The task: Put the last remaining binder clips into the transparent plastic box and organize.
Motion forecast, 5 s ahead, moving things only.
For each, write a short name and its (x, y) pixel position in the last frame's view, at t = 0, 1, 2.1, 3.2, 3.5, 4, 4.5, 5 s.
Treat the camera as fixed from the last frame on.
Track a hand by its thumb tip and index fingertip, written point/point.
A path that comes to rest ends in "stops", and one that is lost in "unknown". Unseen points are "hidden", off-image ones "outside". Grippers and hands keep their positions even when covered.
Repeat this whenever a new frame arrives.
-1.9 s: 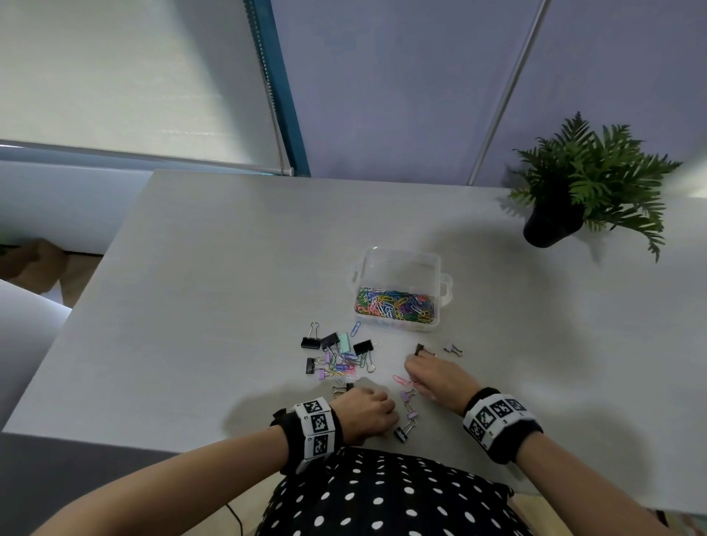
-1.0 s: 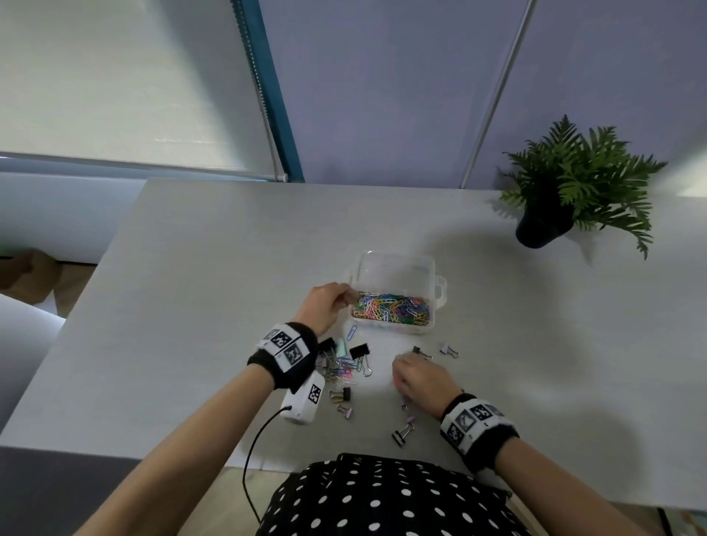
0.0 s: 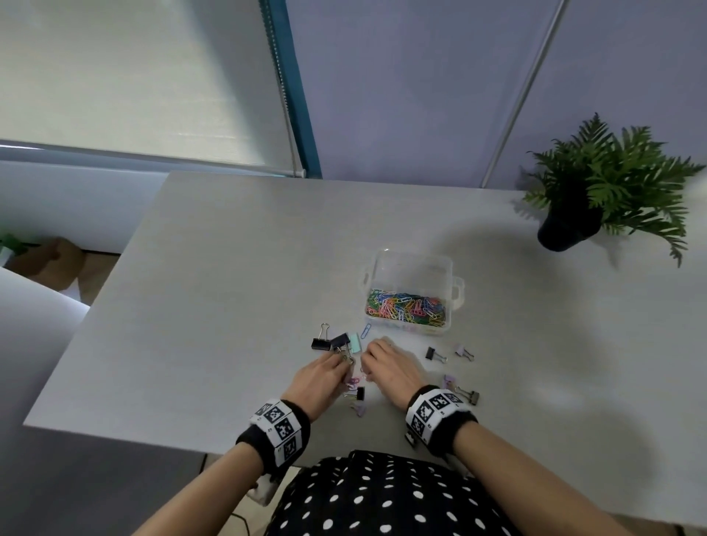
left hand: (344, 389)/(343, 384) (368, 292)/(382, 293) (344, 360)/(342, 348) (348, 378)/(355, 357) (341, 368)/(338, 360) (348, 342)/(358, 344) (371, 297)/(387, 295) (345, 388)/(348, 372)
right hand: (377, 405)/(371, 382) (437, 300)/(431, 294) (373, 366)/(372, 357) (403, 399)/(398, 389) (375, 372)/(365, 361) (386, 377)/(386, 375) (430, 299)/(424, 302) (423, 375)/(406, 367)

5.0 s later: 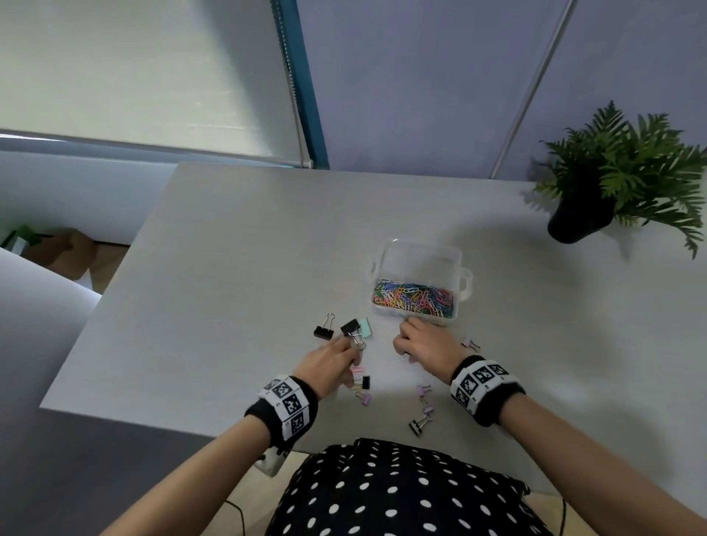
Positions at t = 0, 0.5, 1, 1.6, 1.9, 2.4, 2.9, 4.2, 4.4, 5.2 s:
large black binder clip: (408, 343) (408, 343) (408, 343) (408, 343) (408, 343) (408, 343) (416, 342) (415, 254) stops
mint green binder clip: (366, 327) (366, 327) (366, 327) (366, 327) (366, 327) (366, 327) (366, 327) (366, 327) (366, 327) (399, 329)
small black binder clip: (366, 382) (369, 365) (387, 347) (382, 358) (380, 365) stops
pink paper clip: (358, 370) (366, 358) (373, 346) (310, 322) (354, 296) hidden hidden hidden hidden hidden
left hand: (351, 377)/(354, 361) (351, 367)/(353, 361) (368, 347)/(370, 342) (309, 323)/(311, 321) (345, 294)/(354, 295) (332, 296)/(347, 290) (335, 329)/(338, 317) (349, 299)/(362, 295) (356, 342)/(360, 318) (341, 332)/(344, 322)
right hand: (428, 365)/(412, 357) (387, 366)/(383, 364) (362, 385)/(360, 376) (365, 380)/(366, 378) (431, 308)/(433, 300) (474, 306)/(466, 302) (422, 348)/(419, 333) (453, 273)/(440, 267) (415, 311)/(400, 307) (392, 335)/(400, 324)

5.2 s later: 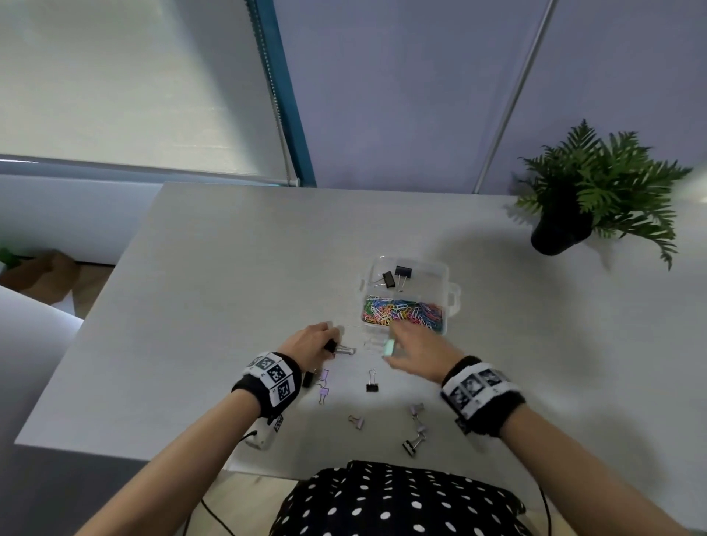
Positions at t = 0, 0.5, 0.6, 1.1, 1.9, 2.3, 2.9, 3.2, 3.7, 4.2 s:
large black binder clip: (333, 347) (392, 265) (393, 270) (399, 293) (399, 293) (399, 293) (399, 293) hidden hidden hidden
mint green binder clip: (389, 347) (430, 286) (421, 294) stops
small black binder clip: (308, 379) (308, 379) (308, 379) (308, 379) hidden hidden (343, 284) (385, 269) hidden hidden
small black binder clip: (432, 352) (432, 352) (432, 352) (432, 352) (432, 352) (432, 352) (432, 352) (432, 350) (425, 369) (430, 386)
purple binder clip: (444, 390) (444, 390) (444, 390) (444, 390) (435, 388) (430, 340) (424, 277) stops
small black binder clip: (471, 405) (471, 405) (471, 405) (467, 406) hidden hidden (408, 285) stops
small lilac binder clip: (324, 393) (324, 393) (324, 393) (324, 393) (335, 395) (334, 395) (333, 396) (333, 396) (333, 396) (341, 393)
small lilac binder clip: (325, 376) (325, 376) (325, 376) (325, 376) hidden hidden (341, 294) hidden hidden hidden
left hand: (331, 351)/(334, 341) (395, 273)/(386, 262) (392, 278)/(388, 269) (317, 373)/(317, 338) (332, 387)/(333, 383) (323, 385)/(333, 374) (331, 287)/(342, 289) (386, 281)/(390, 271) (345, 348)/(350, 346) (344, 391)/(343, 385)
right hand: (382, 354)/(390, 342) (425, 285)/(432, 280) (432, 302)/(435, 297) (457, 421)/(448, 375) (436, 396)/(432, 385) (428, 283)/(431, 274) (441, 352)/(461, 338) (430, 357)/(442, 347) (439, 370)/(438, 365) (441, 376)/(437, 374)

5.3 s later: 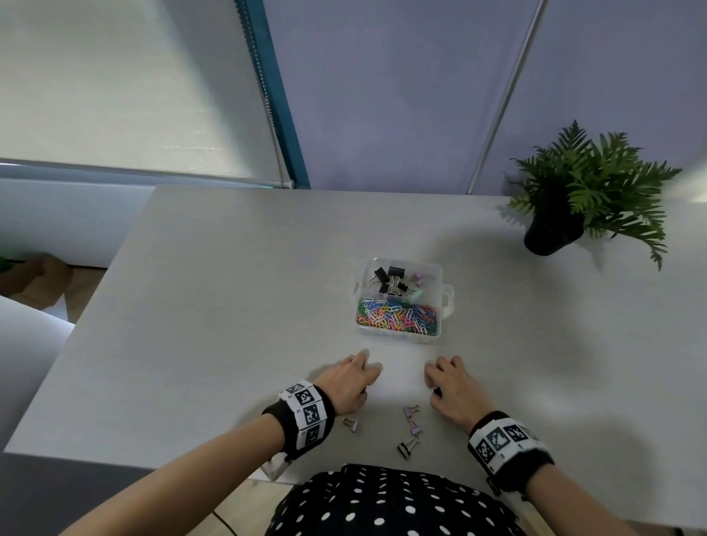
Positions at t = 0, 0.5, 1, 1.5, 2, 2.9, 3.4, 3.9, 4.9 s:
transparent plastic box: (400, 300) (400, 300) (400, 300) (400, 300) (400, 300) (400, 300) (400, 300) (400, 300) (379, 370)
small black binder clip: hidden (370, 335) (379, 282) hidden hidden hidden hidden hidden hidden
small lilac binder clip: (351, 424) (351, 424) (351, 424) hidden hidden (390, 375) hidden hidden hidden
left hand: (362, 386)/(371, 372) (376, 339)/(379, 331) (377, 296)/(384, 286) (361, 430)/(375, 407) (387, 409)/(408, 389) (392, 377)/(399, 369) (386, 273)/(386, 269) (362, 293)/(359, 271) (339, 362)/(338, 335)
right hand: (437, 390)/(431, 384) (444, 390)/(431, 380) (441, 396)/(434, 385) (416, 276)/(418, 264) (425, 384)/(409, 389) (417, 446)/(417, 450) (417, 448)/(421, 446) (430, 450)/(417, 435) (378, 341)/(376, 341)

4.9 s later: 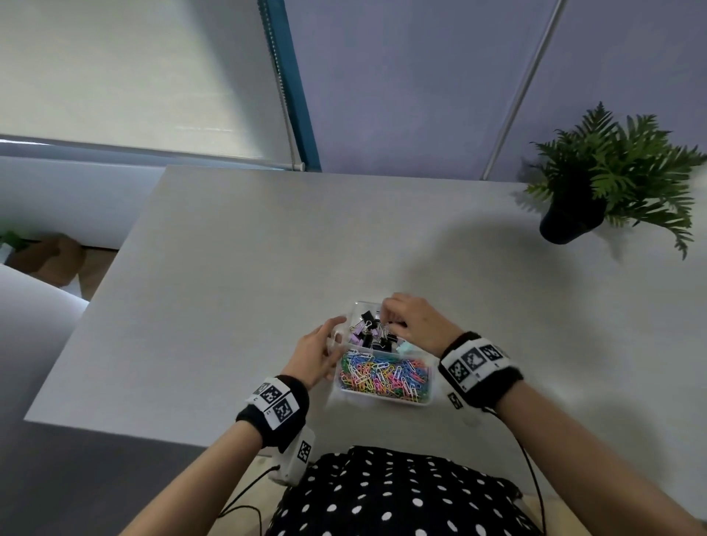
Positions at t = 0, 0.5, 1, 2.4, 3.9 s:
right hand: (388, 324)/(386, 324) (403, 381)/(393, 385) (408, 355)/(383, 366) (398, 374)/(381, 368) (369, 382)/(364, 381)

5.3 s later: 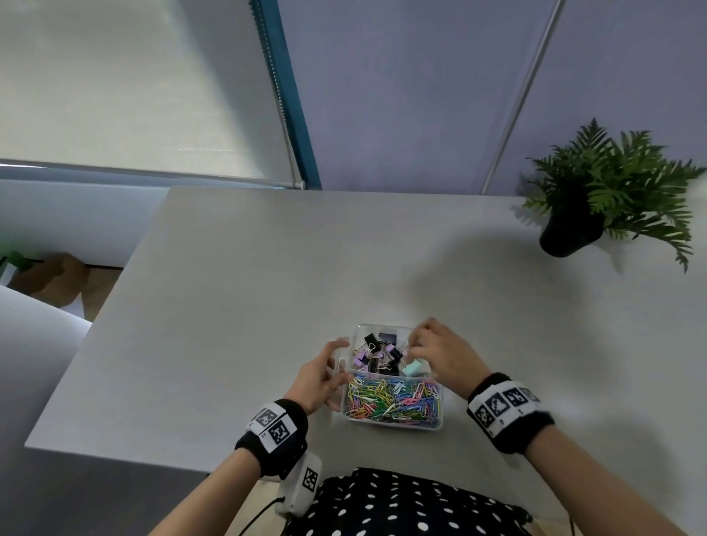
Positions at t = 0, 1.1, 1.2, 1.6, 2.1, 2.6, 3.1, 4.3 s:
transparent plastic box: (394, 377) (393, 377) (394, 378) (394, 377) (393, 373) (395, 374) (392, 374) (405, 345)
left hand: (351, 373)/(350, 343) (351, 375)/(349, 346) (350, 375)/(349, 345) (352, 375)/(349, 346) (351, 373)/(347, 344) (353, 373)/(347, 348) (347, 373)/(343, 347) (351, 340)/(355, 330)
right hand: (421, 371)/(413, 368) (396, 374)/(383, 369) (405, 379)/(405, 376) (385, 370)/(375, 363) (376, 360)/(374, 359) (378, 366)/(374, 364) (388, 363)/(400, 367) (444, 358)/(454, 361)

